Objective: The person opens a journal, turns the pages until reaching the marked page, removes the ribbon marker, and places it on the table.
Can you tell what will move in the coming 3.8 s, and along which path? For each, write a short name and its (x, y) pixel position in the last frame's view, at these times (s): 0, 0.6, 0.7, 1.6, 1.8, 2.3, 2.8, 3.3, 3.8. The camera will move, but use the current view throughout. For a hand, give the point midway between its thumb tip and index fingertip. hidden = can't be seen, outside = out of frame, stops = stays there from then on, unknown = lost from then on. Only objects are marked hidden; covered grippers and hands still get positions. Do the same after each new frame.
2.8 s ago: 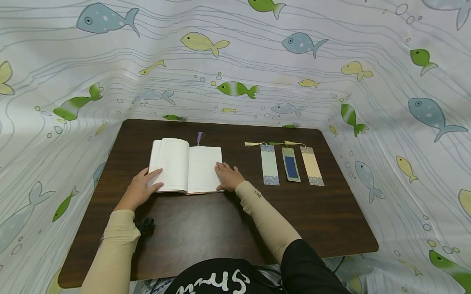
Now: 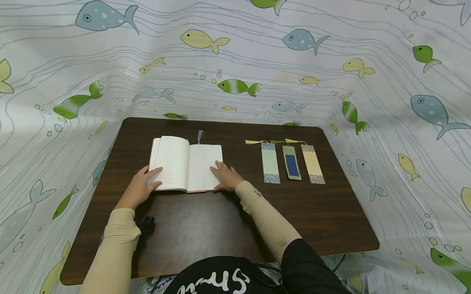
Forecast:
red bookmark with purple tassel: hidden hidden hidden (197, 165) (197, 165) (201, 168) (210, 168) (216, 166) (238, 163)
right hand: (206, 180) (207, 176) (208, 172) (174, 186) (175, 187) (198, 177) (208, 176) (216, 173) (237, 170)

